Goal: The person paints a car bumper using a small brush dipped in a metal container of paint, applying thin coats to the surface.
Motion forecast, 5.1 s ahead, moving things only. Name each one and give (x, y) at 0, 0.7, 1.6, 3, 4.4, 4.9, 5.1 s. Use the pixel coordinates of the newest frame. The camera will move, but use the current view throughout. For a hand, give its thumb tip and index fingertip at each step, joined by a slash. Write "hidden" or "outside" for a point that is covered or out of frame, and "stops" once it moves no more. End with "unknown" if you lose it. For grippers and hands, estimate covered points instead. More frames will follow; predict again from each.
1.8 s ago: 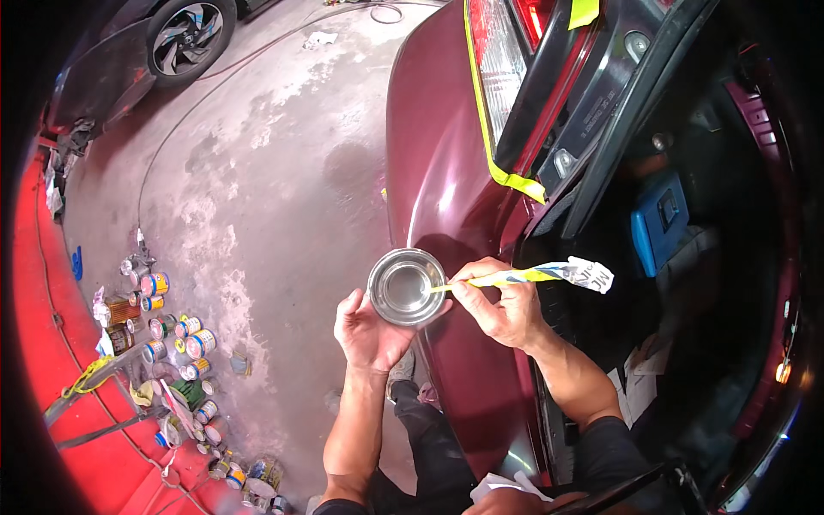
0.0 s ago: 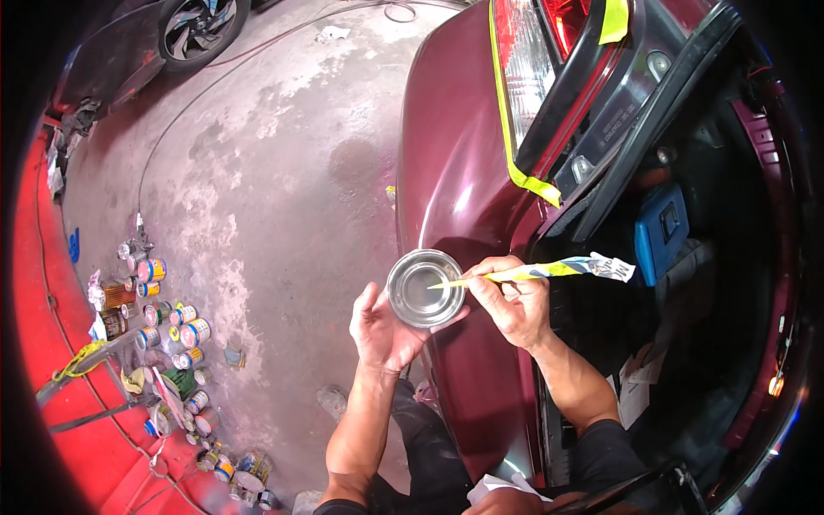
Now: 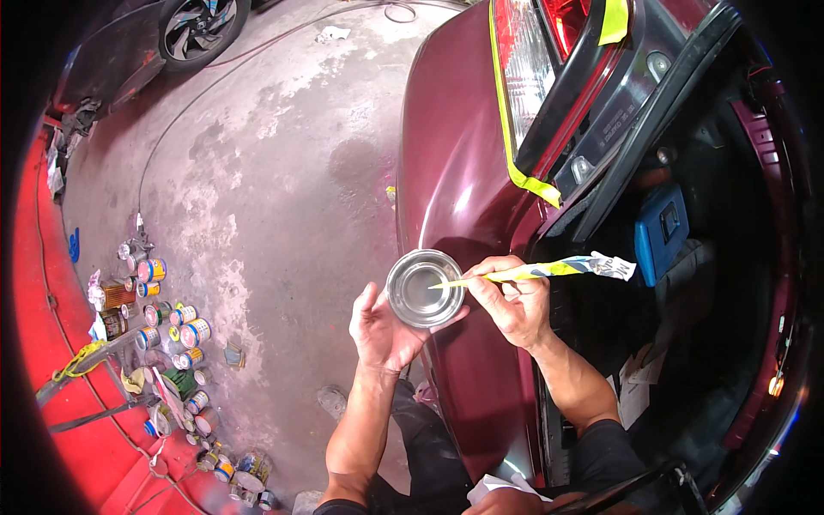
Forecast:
small round metal can: (425, 288) (367, 310) hidden (365, 327) (371, 328) (382, 319) (382, 321)
thin brush wrapped in yellow tape and paper: (533, 272) (536, 271) (529, 274) (535, 269) (549, 263) (544, 265) (541, 265)
left hand: (362, 281)/(423, 258) (305, 309)/(358, 276) unknown
right hand: (470, 282)/(471, 274) (486, 248)/(486, 234) (480, 245)/(482, 231) (482, 244)/(482, 231) (491, 245)/(490, 231) (486, 243)/(487, 233) (481, 255)/(478, 246)

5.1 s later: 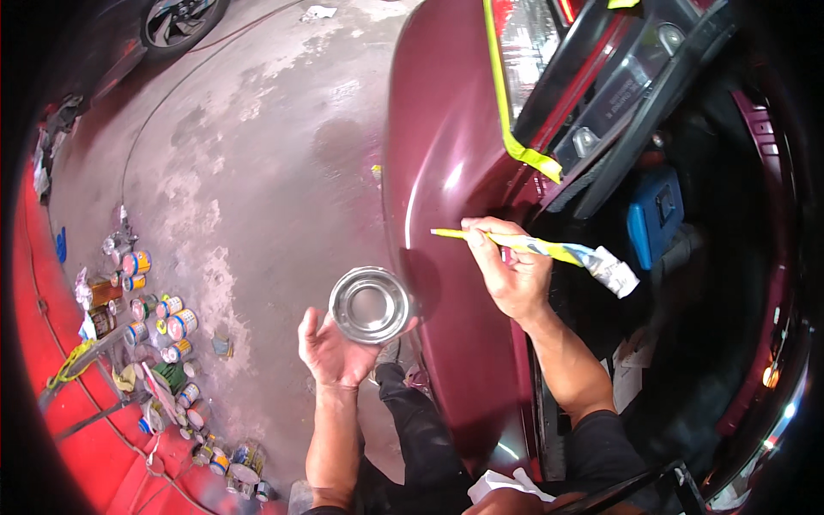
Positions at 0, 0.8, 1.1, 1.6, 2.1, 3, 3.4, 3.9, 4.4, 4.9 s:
small round metal can: (369, 305) (392, 300) (408, 300) (418, 300) (394, 303) (344, 314) (344, 315) (338, 324) (339, 333) (332, 336)
thin brush wrapped in yellow tape and paper: (538, 246) (524, 269) (521, 280) (511, 289) (554, 247) (533, 249) (532, 249) (570, 226) (527, 263) (515, 262)
left hand: (303, 305)/(359, 271) (324, 298)/(385, 269) (367, 311)/(403, 272) (389, 316)/(417, 278) (356, 314)/(389, 270) (305, 331)/(333, 285) (303, 331)/(334, 285) (294, 342)/(328, 295) (301, 348)/(328, 303) (295, 351)/(323, 305)
right hand: (473, 234)/(470, 225) (450, 285)/(445, 277) (448, 296)/(444, 285) (439, 311)/(434, 298) (495, 229)/(492, 214) (474, 224)/(475, 211) (474, 226)/(475, 213) (521, 215)/(513, 204) (462, 249)/(459, 239) (450, 251)/(448, 242)

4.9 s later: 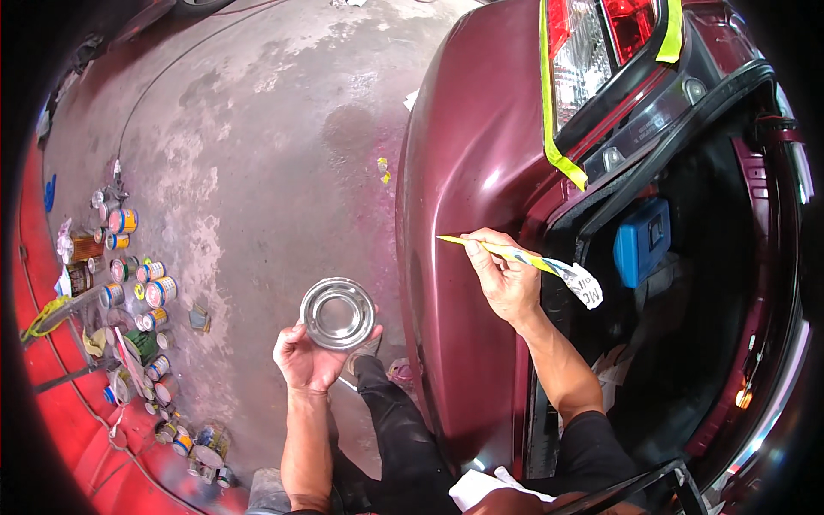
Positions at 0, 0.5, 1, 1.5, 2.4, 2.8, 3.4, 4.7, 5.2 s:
small round metal can: (337, 314) (343, 310) (346, 308) (345, 310) (354, 331) (359, 412) (383, 464) (439, 448) (445, 452)
thin brush wrapped in yellow tape and paper: (528, 259) (526, 259) (526, 259) (559, 255) (599, 302) (596, 439) (585, 465) (515, 461) (524, 449)
left hand: (297, 325)/(330, 281) (300, 321)/(336, 278) (301, 319)/(339, 278) (301, 320)/(336, 279) (306, 338)/(347, 296) (316, 413)/(357, 382) (350, 465)/(380, 442) (401, 452)/(436, 427) (406, 449)/(445, 436)
right hand: (469, 242)/(467, 233) (469, 242)/(467, 235) (470, 242)/(467, 235) (507, 237)/(504, 223) (546, 276)/(545, 267) (573, 418)/(573, 406) (569, 451)/(568, 441) (476, 459)/(478, 454) (480, 456)/(476, 448)

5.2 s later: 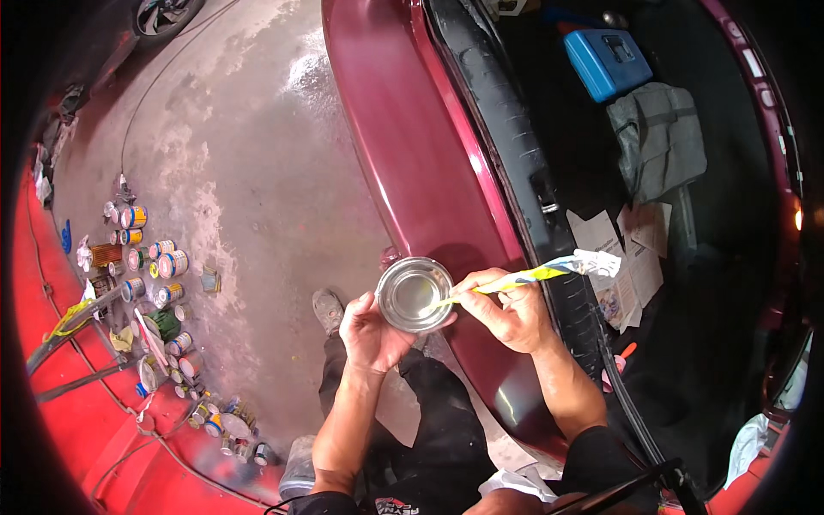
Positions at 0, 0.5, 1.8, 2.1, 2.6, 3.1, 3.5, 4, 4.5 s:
small round metal can: (416, 295) (413, 290) (358, 318) stops
thin brush wrapped in yellow tape and paper: (528, 277) (519, 256) (520, 253) (518, 249) (514, 255) (523, 243) (516, 243) stops
left hand: (360, 290)/(410, 271) (353, 287)/(404, 265) (307, 323)/(335, 296) (306, 322)/(345, 290) (308, 323)/(350, 288) (309, 323)/(346, 289) (309, 323)/(346, 290) (307, 322)/(348, 286) (308, 319)/(352, 286)
right hand: (462, 292)/(458, 285) (463, 280)/(460, 276) (460, 237)/(460, 226) (460, 233)/(459, 224) (457, 237)/(458, 226) (465, 226)/(464, 215) (459, 220)/(460, 210) stops

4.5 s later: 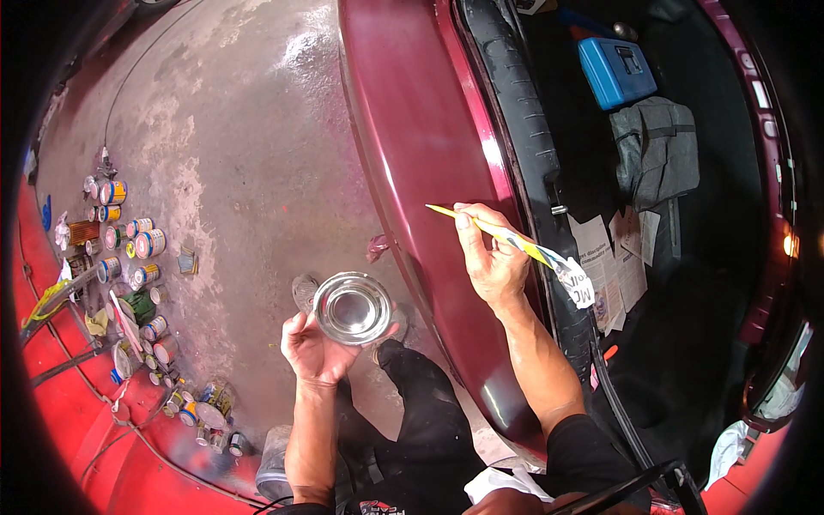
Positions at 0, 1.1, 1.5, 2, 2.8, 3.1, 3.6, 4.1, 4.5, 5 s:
small round metal can: (353, 308) (415, 346) (411, 321) (414, 251) (408, 208) (413, 211) (376, 246) (365, 251) (369, 262) (374, 275)
thin brush wrapped in yellow tape and paper: (519, 242) (604, 319) (567, 331) (560, 290) (548, 229) (565, 196) (532, 158) (528, 156) (550, 154) (561, 146)
left hand: (295, 311)/(342, 277) (356, 352)/(407, 314) (350, 323)/(409, 285) (344, 233)/(416, 214) (334, 184)/(411, 178) (343, 187)/(412, 177) (309, 230)/(377, 214) (298, 238)/(366, 219) unknown
right hand: (460, 214)/(463, 203) (583, 299)/(580, 289) (520, 313)/(520, 303) (491, 261)/(495, 250) (472, 218)/(469, 211) (502, 169)/(500, 161) (473, 130)/(478, 121) (471, 133)/(476, 127) (484, 129)/(490, 122) (506, 122)/(501, 114)

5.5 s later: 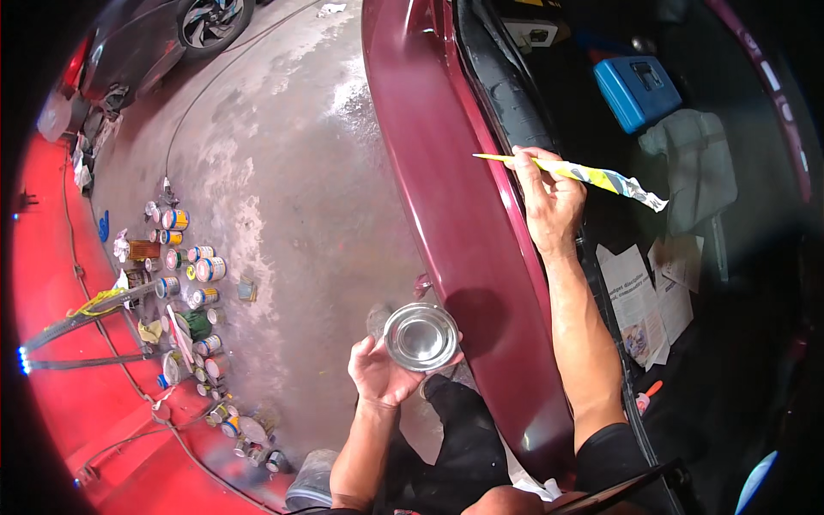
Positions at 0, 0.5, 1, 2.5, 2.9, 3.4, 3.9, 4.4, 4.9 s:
small round metal can: (421, 337) (396, 274) (397, 212) (356, 256) (365, 265) (362, 266) (366, 268) (365, 269) (376, 287)
thin brush wrapped in yellow tape and paper: (573, 171) (530, 232) (507, 128) (480, 99) (474, 102) (475, 102) (475, 103) (488, 91) (557, 125)
left hand: (365, 335)/(422, 304) (337, 272)/(393, 241) (341, 202)/(402, 183) (301, 251)/(352, 227) (308, 261)/(357, 238) (308, 262)/(357, 241) (310, 263)/(358, 242) (310, 265)/(362, 242) (317, 284)/(370, 259)
right hand: (520, 156)/(517, 151) (455, 230)/(456, 220) (450, 142)/(445, 140) (430, 115)/(432, 121) (426, 117)/(428, 121) (427, 119)/(429, 123) (425, 120)/(429, 122) (432, 105)/(432, 105) (500, 124)/(498, 121)

